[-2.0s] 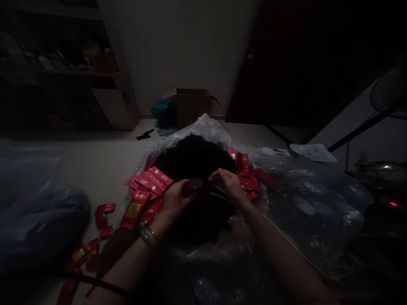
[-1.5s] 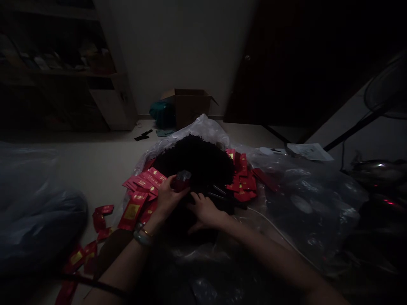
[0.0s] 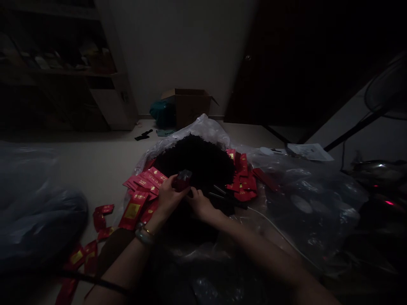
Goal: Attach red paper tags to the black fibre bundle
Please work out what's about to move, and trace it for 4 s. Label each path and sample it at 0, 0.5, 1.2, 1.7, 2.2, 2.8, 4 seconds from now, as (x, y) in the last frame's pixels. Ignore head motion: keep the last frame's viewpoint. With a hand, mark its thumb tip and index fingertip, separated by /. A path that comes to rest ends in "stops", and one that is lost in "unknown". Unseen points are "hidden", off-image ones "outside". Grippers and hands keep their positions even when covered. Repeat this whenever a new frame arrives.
red packet with gold label: (182, 182) (186, 185) (186, 187) (187, 188) (185, 190) (194, 201) (189, 192)
left hand: (188, 186)/(180, 176) (191, 190)/(184, 178) (192, 192)/(186, 180) (194, 191)/(186, 179) (193, 193)/(186, 179) (194, 196)/(197, 183) (192, 195)/(184, 182)
right hand: (192, 215)/(182, 198) (207, 184)/(201, 176) (196, 177)/(188, 171) (196, 180)/(191, 176) (192, 184)/(189, 184) (200, 176)/(199, 179) (192, 184)/(187, 177)

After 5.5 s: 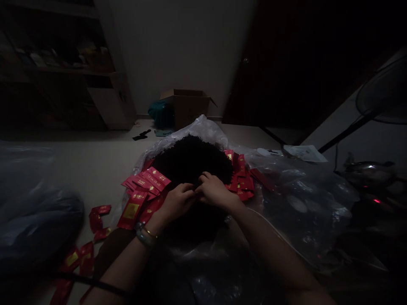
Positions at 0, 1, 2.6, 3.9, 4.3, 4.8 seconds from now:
left hand: (194, 197)/(198, 195) (194, 191)/(191, 190) (202, 198)/(198, 194) (205, 202)/(202, 198) stops

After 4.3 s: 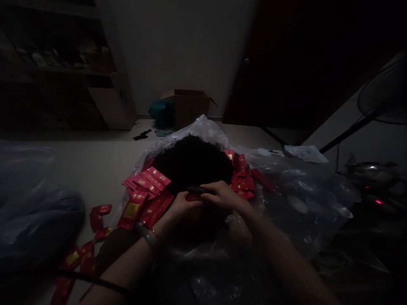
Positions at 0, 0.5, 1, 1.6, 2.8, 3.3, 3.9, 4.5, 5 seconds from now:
red packet with gold label: (193, 207) (193, 207) (193, 208) (192, 208) (191, 208) (195, 209) (188, 188) hidden hidden
red packet with gold label: (158, 177) (158, 177) (158, 177) (158, 177) (158, 177) (158, 177) (158, 177) (158, 177) (181, 170)
black handheld heat sealer: (203, 191) (205, 192) (203, 192) (204, 190) (218, 188) (215, 192) (211, 197) stops
left hand: (204, 203)/(202, 198) (204, 202)/(202, 197) (203, 202)/(201, 197) (204, 201)/(201, 196) (195, 191)/(194, 189) (195, 188)/(195, 195) (176, 181)/(187, 184) (205, 202)/(207, 204) (180, 188)/(178, 182)
right hand: (201, 196)/(195, 191) (203, 197)/(198, 190) (202, 197)/(196, 191) (202, 195)/(196, 190) (214, 192)/(211, 184) (199, 191)/(198, 186) (199, 171)/(200, 171) (167, 178)/(162, 169) (192, 165)/(187, 162)

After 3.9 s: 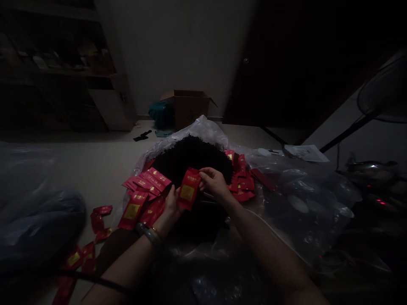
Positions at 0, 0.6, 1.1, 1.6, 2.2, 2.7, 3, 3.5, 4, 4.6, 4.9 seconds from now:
red packet with gold label: (159, 178) (159, 178) (181, 171) (192, 194) (193, 194) (197, 187) (196, 188) (190, 191) (186, 189) (188, 193) (183, 195)
left hand: (176, 181)/(188, 184) (205, 203)/(207, 204) (181, 189)/(178, 182) (192, 189)/(193, 187) (191, 189)/(192, 187) (187, 186)/(190, 187) (194, 196)/(193, 181) (193, 199)/(192, 183) (190, 194)/(187, 183) (189, 195)/(190, 185) (175, 190)/(179, 189)
right hand: (199, 171)/(201, 172) (168, 179)/(163, 170) (193, 165)/(188, 162) (198, 183)/(194, 176) (199, 181)/(196, 178) (199, 185)/(200, 185) (197, 188)/(197, 187) (193, 192)/(188, 187) (206, 202)/(205, 184) (195, 214)/(194, 188) (203, 232)/(193, 202)

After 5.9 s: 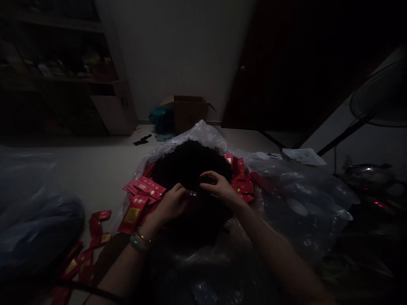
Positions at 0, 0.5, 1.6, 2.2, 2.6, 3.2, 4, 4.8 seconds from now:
red packet with gold label: (193, 203) (194, 204) (192, 202) (193, 203) (195, 205) (195, 209) (200, 207) (199, 209)
left hand: (185, 198)/(189, 198) (189, 197)/(192, 200) (189, 195)/(191, 197) (192, 197)/(193, 200) (194, 201)/(192, 202) (197, 208)/(197, 196) (194, 200)/(190, 200) (196, 210)/(196, 208)
right hand: (200, 186)/(199, 178) (193, 191)/(191, 181) (195, 197)/(188, 191) (198, 200)/(191, 196) (197, 203)/(196, 205) (200, 205)/(197, 206) (215, 198)/(211, 199) (205, 208)/(204, 203)

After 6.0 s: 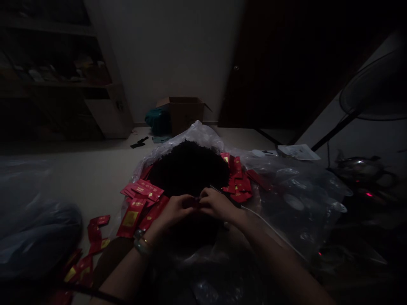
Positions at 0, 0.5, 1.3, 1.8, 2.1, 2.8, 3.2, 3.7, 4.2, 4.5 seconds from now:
black handheld heat sealer: hidden hidden hidden hidden (216, 193) (206, 190) (198, 197) stops
left hand: (195, 209)/(197, 199) (192, 197)/(187, 194) (197, 201)/(196, 200) (201, 209)/(199, 205) (201, 204)/(199, 200) (203, 205)/(201, 200) (206, 208)/(204, 202) (206, 213)/(205, 203) (205, 207)/(204, 202) (200, 201)/(199, 193)
right hand: (199, 209)/(197, 207) (198, 199)/(203, 193) (197, 199)/(198, 199) (193, 199)/(192, 199) (212, 197)/(212, 184) (207, 196)/(204, 185) (199, 203)/(196, 198) (200, 200)/(199, 198) stops

